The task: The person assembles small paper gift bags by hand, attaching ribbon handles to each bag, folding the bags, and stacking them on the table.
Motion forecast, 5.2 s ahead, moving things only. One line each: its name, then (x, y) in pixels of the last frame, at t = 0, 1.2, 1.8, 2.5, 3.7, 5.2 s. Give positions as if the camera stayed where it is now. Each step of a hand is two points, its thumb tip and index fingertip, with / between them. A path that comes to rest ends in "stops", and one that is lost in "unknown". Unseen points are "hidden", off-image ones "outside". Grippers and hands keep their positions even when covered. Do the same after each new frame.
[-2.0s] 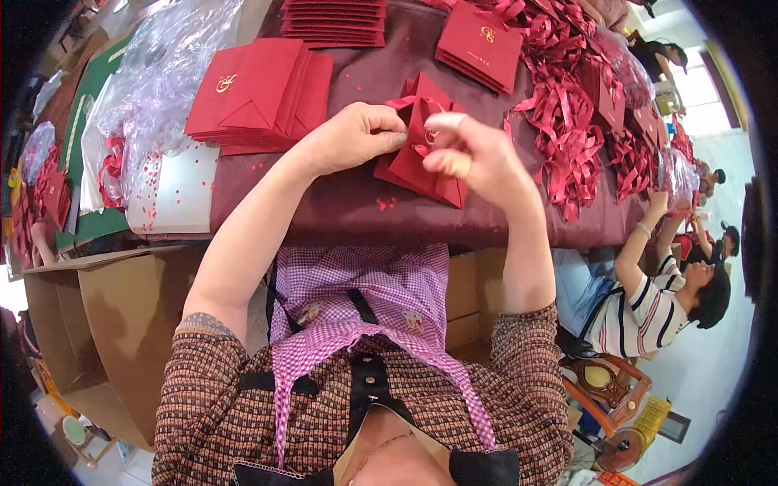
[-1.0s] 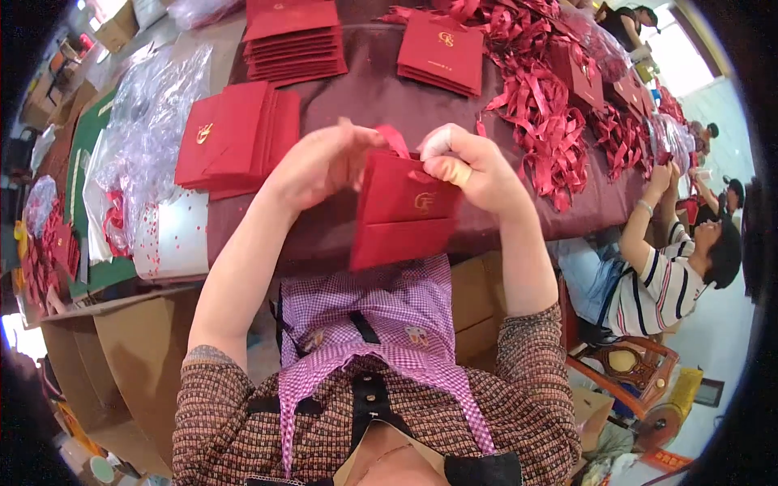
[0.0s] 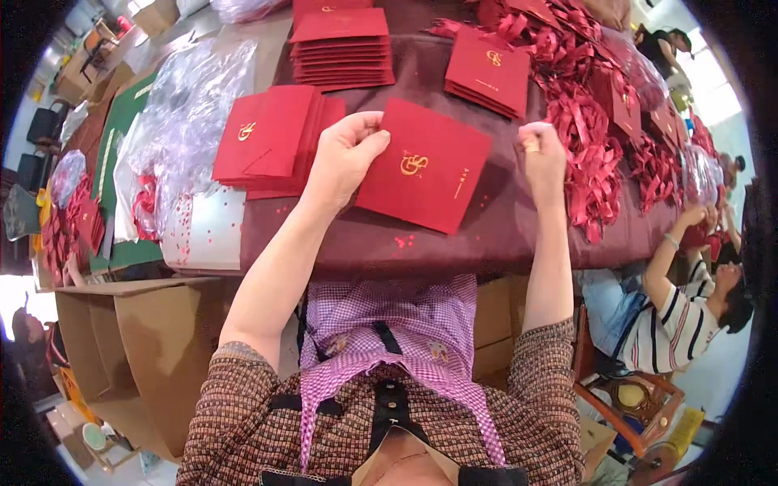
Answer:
red paper gift bag with gold logo: (423, 166) (412, 177) (409, 178) (410, 188) (434, 201) (454, 204)
red satin ribbon: (541, 143) (507, 194) (501, 197) (502, 198) (468, 196) (501, 178)
left hand: (386, 134)/(391, 117) (384, 152)/(392, 126) (389, 150)/(396, 131) (397, 160)/(408, 141) (406, 163)/(414, 155) (415, 178)/(400, 165)
right hand: (524, 130)/(524, 133) (416, 148)/(422, 139) (416, 145)/(420, 143) (416, 151)/(423, 149) (443, 147)/(442, 132) (473, 143)/(468, 132)

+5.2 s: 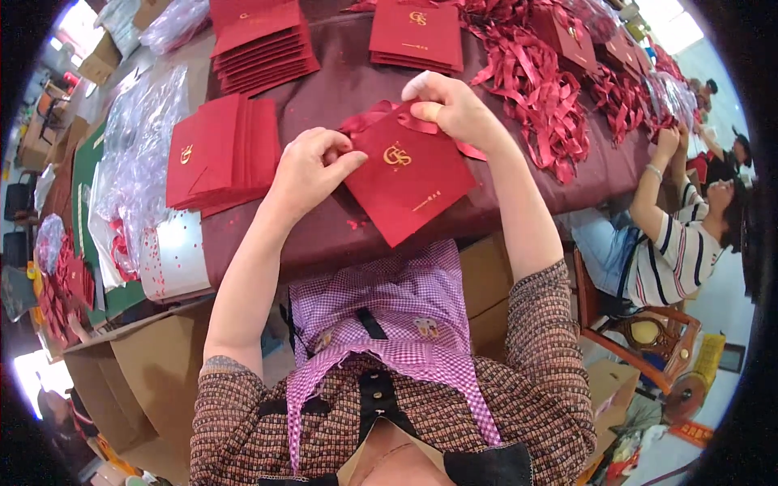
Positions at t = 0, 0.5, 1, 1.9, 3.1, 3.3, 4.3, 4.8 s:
red paper gift bag with gold logo: (407, 174) (397, 172) (394, 167) (388, 157) (387, 154) (386, 158) (410, 210) (404, 216)
red satin ribbon: (452, 137) (443, 137) (440, 122) (402, 113) (409, 105) (407, 110) (393, 187) (387, 196)
left hand: (360, 156)/(343, 147) (347, 156)/(333, 150) (347, 151)/(335, 153) (344, 157)/(349, 146) (351, 142)/(360, 133) (351, 147)/(363, 140) (365, 164)/(370, 170) (359, 166)/(365, 173)
right hand: (414, 108)/(407, 98) (450, 105)/(442, 92) (504, 146)/(508, 144) (378, 167)/(383, 160) (381, 146)/(390, 146) (380, 154)/(389, 153) (396, 165)/(396, 164) (395, 181)/(390, 177)

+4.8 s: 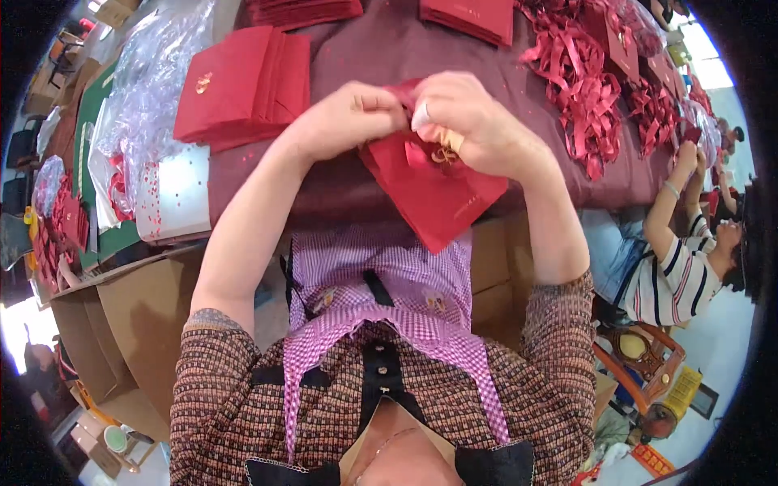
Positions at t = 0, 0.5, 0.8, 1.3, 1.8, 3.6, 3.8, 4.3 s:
red paper gift bag with gold logo: (433, 177) (471, 180) (459, 177) (444, 157) outside outside stops
red satin ribbon: (419, 153) (414, 94) (431, 108) (426, 100) outside hidden hidden hidden
red paper gift bag with gold logo: (222, 83) (222, 83) (222, 83) (222, 83) (222, 83) (238, 72) (276, 70) (318, 67)
left hand: (393, 118)/(397, 126) (348, 61)/(352, 58) (403, 100)/(411, 103) (363, 78)/(387, 91) outside (220, 101)/(191, 103) (265, 109)/(212, 90) (286, 98)/(244, 79)
right hand: (431, 139)/(428, 134) (473, 115)/(476, 118) (458, 118)/(461, 118) (480, 208)/(458, 173) outside (495, 137)/(488, 125) stops

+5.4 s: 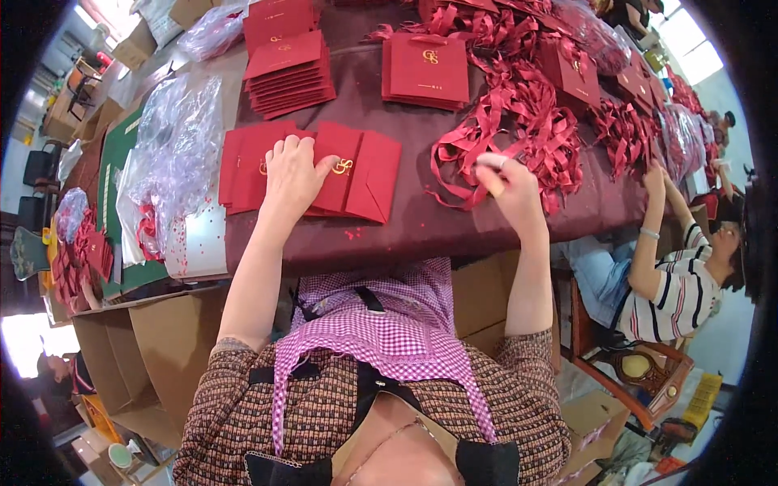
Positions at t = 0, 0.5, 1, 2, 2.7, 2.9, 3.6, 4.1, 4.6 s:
red paper gift bag with gold logo: (359, 171) (357, 173) (360, 171) (364, 188) (368, 201) (368, 202) (375, 209) (384, 216) (382, 215)
stack of flat red paper bags: (286, 173) (255, 176) stops
red satin ribbon: (452, 170) (452, 170) (460, 174) (420, 186) hidden hidden hidden (438, 217) (362, 170)
left hand: (332, 158)/(310, 148) (327, 153)/(313, 145) (325, 152)/(321, 145) (335, 167)/(331, 154) (347, 177)/(345, 161) (346, 177)/(345, 159) (353, 182)/(362, 167) (360, 186)/(364, 179) (272, 152)/(278, 148)
right hand: (483, 171)/(484, 158) (462, 131)/(473, 132) (484, 125)/(485, 108) (392, 150)/(380, 143) (368, 171)/(380, 170) (368, 171)/(380, 170) (377, 182)/(387, 178) (383, 168)/(367, 153) (399, 166)/(391, 161)

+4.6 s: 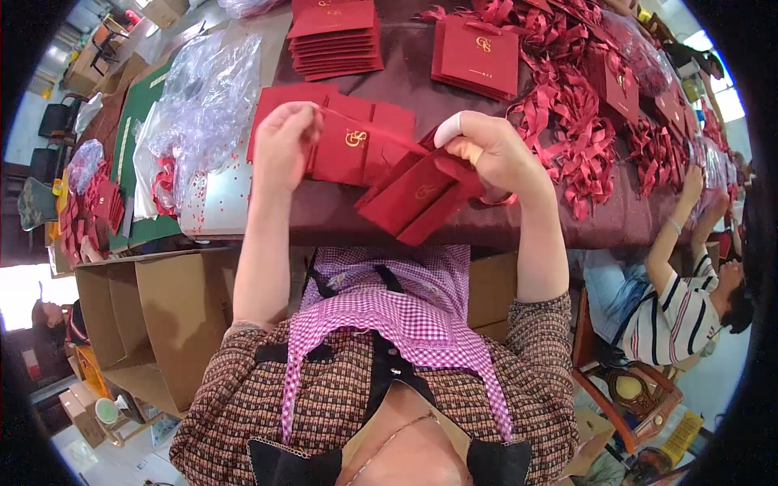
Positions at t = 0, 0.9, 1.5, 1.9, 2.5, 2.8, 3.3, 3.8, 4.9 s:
red paper gift bag with gold logo: (423, 192) (406, 160) (409, 146) (403, 149) (409, 145) (410, 143) (417, 138) (420, 155) (430, 202)
red satin ribbon: (407, 143) (410, 129) (443, 121) (434, 110) (423, 118) (423, 116) (429, 118) (430, 127) (425, 177)
left hand: (314, 112)/(320, 109) (369, 149)/(359, 149) (363, 140)/(355, 140) (359, 147)/(362, 140) (367, 150)/(374, 139) (374, 152)/(377, 141) (386, 164)/(394, 152) (386, 178)/(393, 172) (354, 140)/(359, 139)
right hand: (447, 145)/(440, 139) (453, 186)/(460, 174) (536, 180)/(522, 157) (444, 168)/(448, 157) (391, 162)/(399, 153) (394, 164)/(403, 156) (408, 169)/(418, 166) (422, 185)/(423, 170) (451, 191)/(455, 182)

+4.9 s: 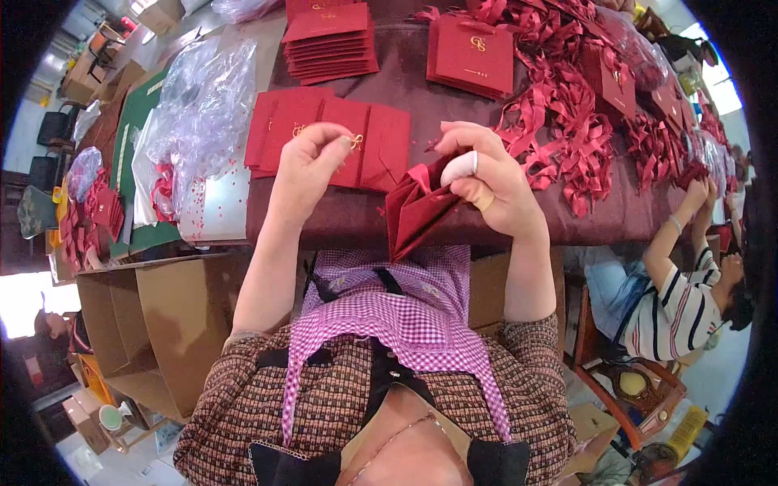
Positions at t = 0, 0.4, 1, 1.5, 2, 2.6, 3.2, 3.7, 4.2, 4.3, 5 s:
red paper gift bag with gold logo: (425, 203) (396, 225) (393, 168) (397, 176) (398, 176) (380, 171) (383, 172) (378, 178) (386, 180) (389, 184) (390, 195)
red satin ribbon: (419, 179) (387, 150) (337, 127) (352, 131) (349, 137) (339, 125) (345, 125) (340, 136) (342, 138) (348, 138) (333, 152)
red satin ribbon: hidden hidden (477, 200) (516, 207) (470, 198) (539, 261) hidden hidden hidden hidden hidden
red satin ribbon: hidden hidden hidden hidden (503, 197) (503, 197) (503, 197) (530, 223) (503, 166) (499, 166) (483, 171)
left hand: (348, 144)/(354, 142) (394, 195)/(408, 164) (351, 145)/(351, 137) (368, 156)/(367, 145) (375, 160)/(373, 144) (342, 149)/(339, 131) (349, 148)/(346, 131) (343, 158)/(344, 142) (350, 158)/(348, 143) (361, 159)/(358, 146) (365, 175)/(367, 154)
right hand: (447, 192)/(450, 182) (410, 194)/(410, 182) (474, 208)/(478, 197) (424, 161)/(428, 152) (404, 149)/(413, 145) (566, 235)/(563, 232) (552, 235)/(551, 231) (510, 135)/(512, 134) (466, 111)/(472, 106) (421, 150)/(426, 144) (391, 163)/(400, 160)

